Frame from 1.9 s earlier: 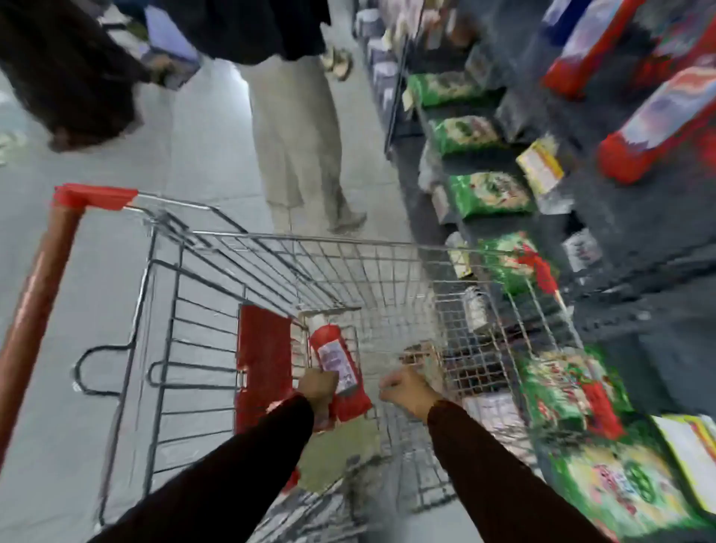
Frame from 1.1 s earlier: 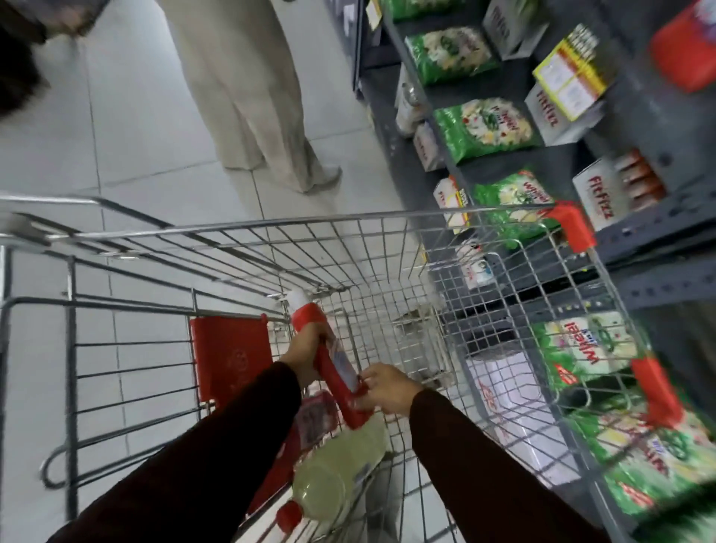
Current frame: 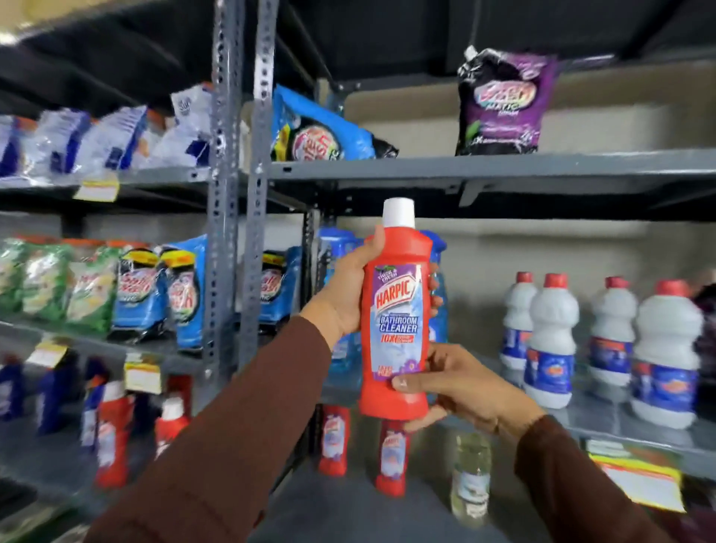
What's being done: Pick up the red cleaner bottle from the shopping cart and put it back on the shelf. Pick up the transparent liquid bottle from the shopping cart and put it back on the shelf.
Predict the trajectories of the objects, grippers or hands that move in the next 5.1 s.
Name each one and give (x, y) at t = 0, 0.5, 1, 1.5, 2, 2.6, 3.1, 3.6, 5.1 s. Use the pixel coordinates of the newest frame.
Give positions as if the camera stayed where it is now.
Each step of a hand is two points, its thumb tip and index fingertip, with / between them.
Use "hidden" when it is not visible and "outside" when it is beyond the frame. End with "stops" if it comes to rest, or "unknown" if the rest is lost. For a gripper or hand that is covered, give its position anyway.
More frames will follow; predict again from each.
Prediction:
red Harpic cleaner bottle: (396, 316) (354, 439) (310, 492) (301, 467) (295, 481) stops
clear bottle of yellowish liquid with red cap: outside outside outside outside outside outside outside (361, 384) (473, 532)
left hand: (393, 233)/(436, 270) (358, 381)/(377, 391) (297, 463)/(303, 471) (275, 485)/(289, 481) outside outside outside (362, 300)/(380, 307) (491, 502)/(487, 501)
right hand: (392, 390)/(381, 367) (358, 522)/(345, 491) (316, 538)/(307, 529) (296, 518)/(305, 493) outside outside outside (348, 462)/(367, 420) outside

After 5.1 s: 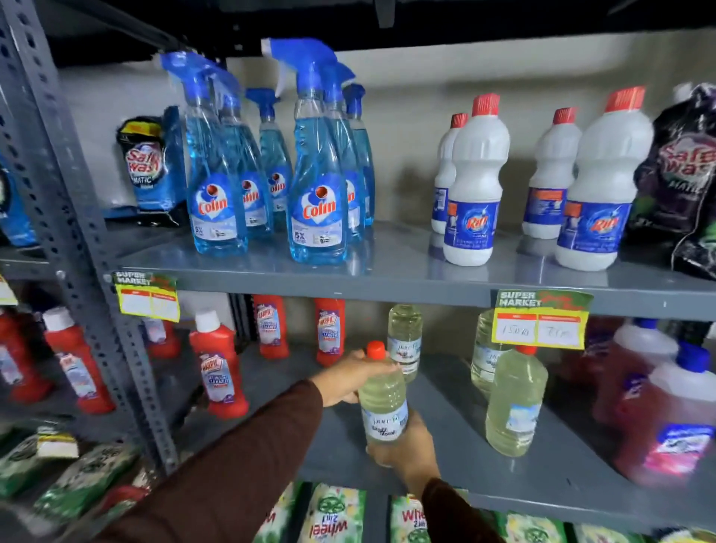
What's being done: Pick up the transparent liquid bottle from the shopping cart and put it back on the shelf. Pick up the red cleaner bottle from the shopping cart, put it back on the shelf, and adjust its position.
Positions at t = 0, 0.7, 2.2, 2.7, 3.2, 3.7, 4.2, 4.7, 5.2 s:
clear bottle of yellowish liquid with red cap: (383, 397) (395, 376) hidden (398, 385) stops
red Harpic cleaner bottle: hidden hidden outside (73, 375) (293, 104) (325, 109) (264, 384) (276, 374) (293, 365)
left hand: (400, 370)/(398, 369) (414, 357)/(414, 351) outside (84, 285)/(126, 289) outside outside (287, 340)/(304, 327) (280, 354)/(280, 351) (274, 398)/(282, 403)
right hand: (367, 453)/(383, 420) (372, 423)/(404, 396) outside (132, 486)/(130, 451) (288, 228)/(297, 208) (314, 217)/(326, 198) (283, 466)/(275, 432) (283, 435)/(288, 405) (308, 417)/(304, 393)

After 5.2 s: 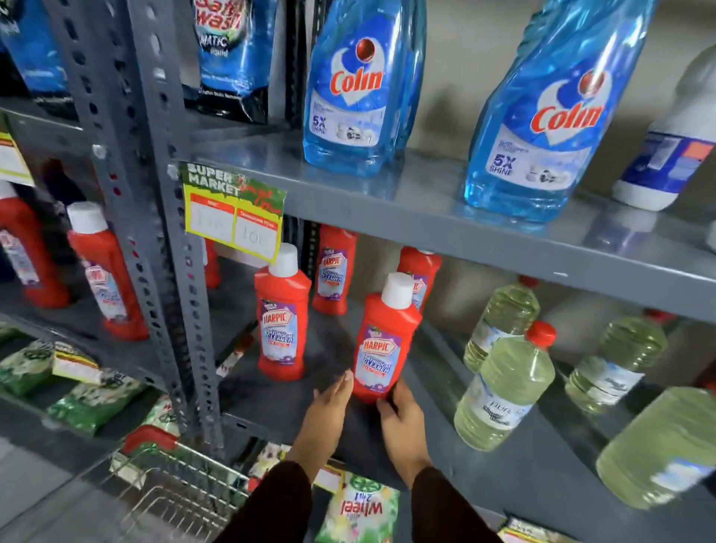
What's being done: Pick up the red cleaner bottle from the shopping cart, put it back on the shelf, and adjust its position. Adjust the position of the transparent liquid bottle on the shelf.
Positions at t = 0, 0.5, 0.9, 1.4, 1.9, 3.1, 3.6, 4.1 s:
red Harpic cleaner bottle: (281, 316) (281, 316) (281, 316) (313, 322) (299, 333) stops
red Harpic cleaner bottle: (384, 340) (402, 348) stops
clear bottle of yellowish liquid with red cap: (660, 448) (660, 448) (660, 448) (660, 448) (660, 448) (660, 448) (642, 440) (626, 433)
left hand: (350, 374)/(349, 377) (358, 384)/(364, 383) (272, 379)/(257, 348) (292, 394)/(284, 352) (254, 410)/(268, 391) (469, 454)/(474, 438) (643, 490)/(638, 472) (611, 435)/(615, 443)
right hand: (380, 402)/(379, 371) (401, 408)/(405, 378) (309, 418)/(311, 376) (305, 393)/(323, 352) (334, 444)/(344, 404) (535, 476)/(543, 434) outside/(654, 452) (690, 506)/(656, 473)

